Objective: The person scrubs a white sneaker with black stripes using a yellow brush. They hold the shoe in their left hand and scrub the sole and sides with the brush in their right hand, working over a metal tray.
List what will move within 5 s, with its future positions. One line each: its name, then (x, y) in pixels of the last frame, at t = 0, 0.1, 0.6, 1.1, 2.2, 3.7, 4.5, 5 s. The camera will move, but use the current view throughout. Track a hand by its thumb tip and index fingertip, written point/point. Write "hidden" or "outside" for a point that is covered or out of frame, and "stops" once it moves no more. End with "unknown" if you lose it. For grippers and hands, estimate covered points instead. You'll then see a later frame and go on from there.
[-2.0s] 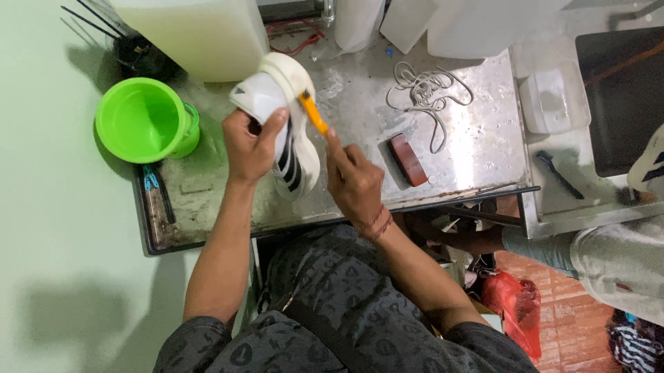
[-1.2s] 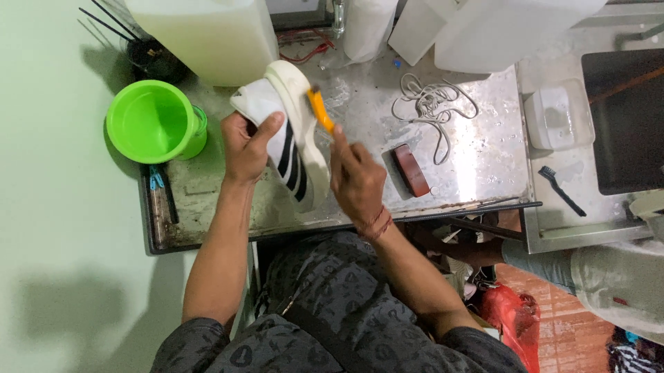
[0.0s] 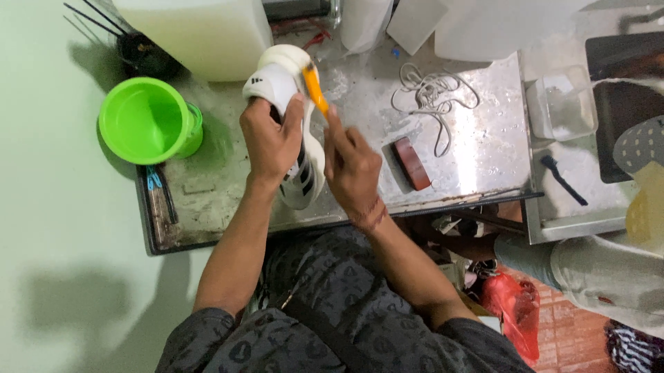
white sneaker with black stripes: (290, 116) (285, 112) (282, 117) (285, 122) (285, 123) (288, 114) (283, 125) (270, 122)
yellow brush: (317, 93) (317, 102) (310, 91) (327, 109) (331, 96) (355, 82) (571, 118) (591, 113)
left hand: (291, 95)/(291, 102) (294, 102)/(293, 109) (287, 106)/(284, 111) (282, 118)/(279, 125) (288, 132)/(284, 124) (282, 123)/(280, 117) (284, 136)/(277, 130) (262, 113)/(245, 100)
right hand: (330, 132)/(327, 111) (331, 142)/(329, 121) (326, 133)/(321, 109) (341, 145)/(337, 126) (350, 132)/(346, 113) (366, 124)/(366, 102) (579, 125)/(573, 130) (586, 127)/(594, 124)

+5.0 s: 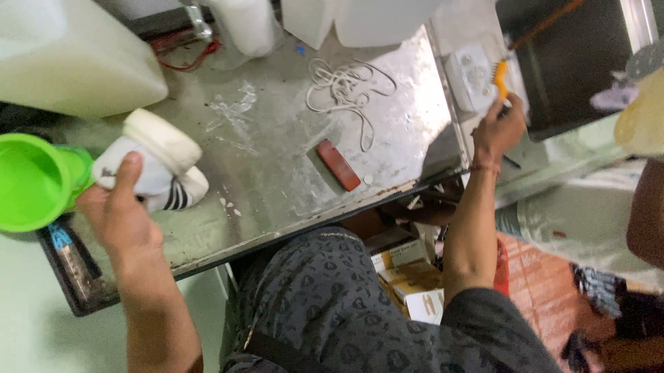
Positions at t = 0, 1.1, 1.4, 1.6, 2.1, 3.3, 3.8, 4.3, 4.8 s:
white sneaker with black stripes: (151, 164) (196, 141) (187, 135) (175, 135) (195, 135) (196, 133) (191, 122) (203, 131) (189, 142)
yellow brush: (502, 83) (263, 147) (239, 136) (231, 144) (233, 121) (237, 130) (242, 134) (250, 122) (242, 137)
left hand: (135, 158)/(112, 146) (195, 143)/(195, 146) (183, 134)/(191, 147) (166, 128)/(177, 141) (189, 127)/(199, 142) (187, 120)/(207, 138) (193, 110)/(197, 121) (212, 123)/(212, 136) (212, 121)/(212, 145)
right hand: (499, 98)/(506, 93) (282, 179)/(280, 166) (268, 168)/(259, 153) (260, 175)/(250, 161) (265, 156)/(256, 141) (260, 163)/(251, 147) (266, 171)/(258, 155) (273, 163)/(264, 143) (265, 168)/(256, 160)

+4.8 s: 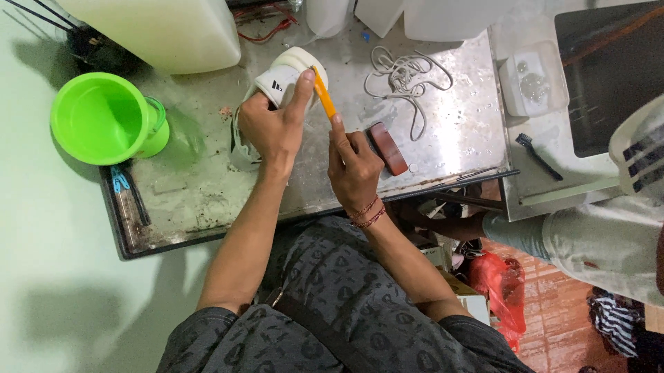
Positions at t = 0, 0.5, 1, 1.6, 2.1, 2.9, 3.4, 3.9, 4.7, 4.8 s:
white sneaker with black stripes: (280, 93) (286, 90) (279, 91) (264, 96) (268, 94) (272, 110) (291, 103) (271, 102) (282, 112) (290, 117)
yellow brush: (325, 97) (323, 98) (321, 99) (313, 81) (310, 105) (318, 98) (340, 104) (330, 116) (316, 103) (319, 77)
left hand: (308, 74)/(296, 101) (311, 79)/(294, 97) (293, 80)/(284, 97) (288, 78)/(281, 106) (272, 76)/(276, 106) (291, 89)/(288, 120) (295, 96)/(292, 120) (260, 78)/(255, 109) (270, 76)/(281, 97) (277, 83)/(288, 107)
right hand: (335, 132)/(337, 119) (337, 138)/(333, 119) (334, 140)/(331, 119) (331, 121)/(327, 99) (327, 143)/(323, 124) (335, 139)/(331, 118) (354, 139)/(352, 121) (345, 155)/(349, 135) (329, 144)/(328, 125) (332, 123)/(333, 102)

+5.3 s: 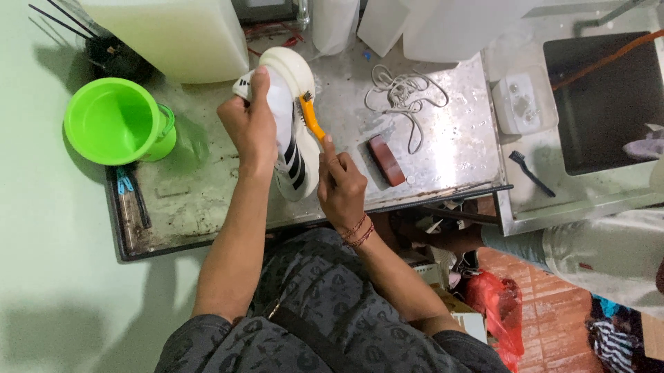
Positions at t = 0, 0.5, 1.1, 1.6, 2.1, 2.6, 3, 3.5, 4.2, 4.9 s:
white sneaker with black stripes: (286, 119) (281, 109) (294, 110) (293, 93) (268, 96) (276, 122) (274, 115) (261, 121) (243, 123) (257, 126)
yellow brush: (312, 119) (306, 96) (320, 85) (332, 104) (337, 110) (337, 116) (342, 130) (329, 139) (316, 161) (332, 162)
left hand: (261, 71)/(264, 113) (251, 71)/(254, 111) (284, 80)/(289, 111) (309, 80)/(304, 110) (314, 102)/(304, 126) (324, 136)/(311, 154) (302, 132)/(293, 146) (285, 151)/(278, 166) (280, 148)/(272, 169) (301, 149)/(293, 173)
right hand: (324, 158)/(327, 139) (320, 139)/(324, 121) (332, 130)/(336, 108) (345, 145)/(345, 123) (350, 146)/(347, 123) (351, 150)/(348, 127) (357, 161)/(356, 142) (348, 165)/(346, 146) (337, 186)/(331, 169) (348, 189)/(343, 172)

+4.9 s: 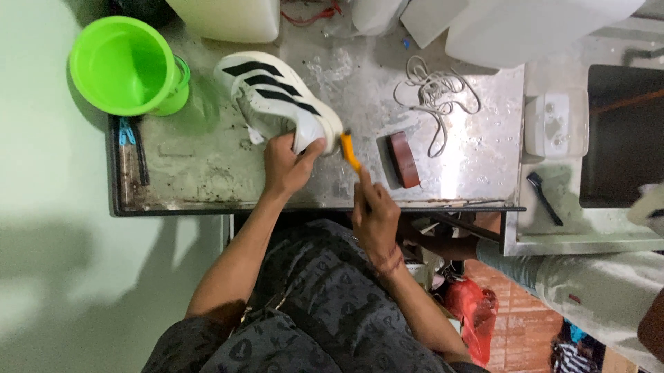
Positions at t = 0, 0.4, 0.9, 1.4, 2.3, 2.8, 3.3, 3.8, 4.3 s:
white sneaker with black stripes: (278, 99) (287, 95) (288, 92) (287, 92) (289, 92) (292, 94) (289, 88) (292, 90) (289, 101)
yellow brush: (351, 153) (360, 135) (356, 135) (354, 141) (352, 135) (353, 126) (355, 142) (364, 119) (356, 149)
left hand: (321, 134)/(307, 158) (338, 126)/(326, 144) (337, 126)/(324, 148) (336, 132)/(320, 152) (339, 139)/(324, 154) (339, 138)/(322, 156) (333, 130)/(319, 149) (335, 106)/(324, 130) (322, 127)/(311, 145)
right hand: (362, 185)/(361, 166) (365, 174)/(368, 151) (360, 172)/(362, 150) (362, 178)/(362, 157) (359, 171)/(360, 152) (359, 161)/(360, 140) (359, 180)/(360, 160) (366, 162)/(369, 140) (368, 185)/(369, 163)

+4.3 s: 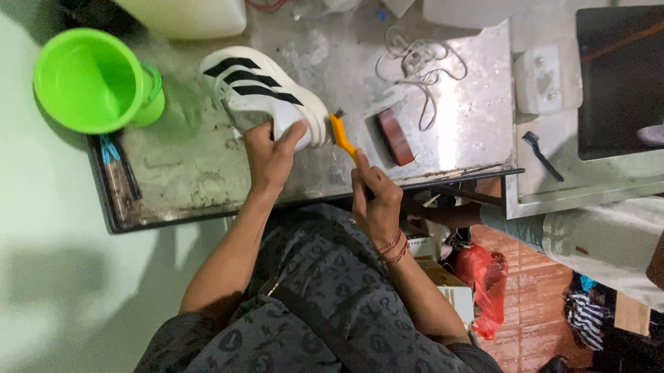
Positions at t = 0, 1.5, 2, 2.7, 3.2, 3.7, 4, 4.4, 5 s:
white sneaker with black stripes: (266, 97) (283, 97) (280, 95) (284, 89) (276, 90) (273, 95) (271, 93) (272, 94) (279, 89)
yellow brush: (342, 137) (334, 134) (330, 162) (332, 139) (322, 139) (308, 123) (304, 115) (303, 139) (320, 124)
left hand: (304, 119)/(296, 139) (309, 150)/(303, 133) (304, 149)/(299, 136) (317, 141)/(306, 139) (289, 135)/(280, 134) (279, 123)/(275, 132) (275, 123)/(268, 134) (273, 127)/(265, 139) (288, 116)/(286, 132)
right hand: (359, 172)/(358, 150) (344, 165)/(344, 149) (345, 193)/(342, 176) (340, 174)/(340, 154) (342, 161)/(338, 143) (332, 145)/(324, 130) (331, 135)/(320, 122) (329, 159)/(318, 146) (340, 153)/(333, 136)

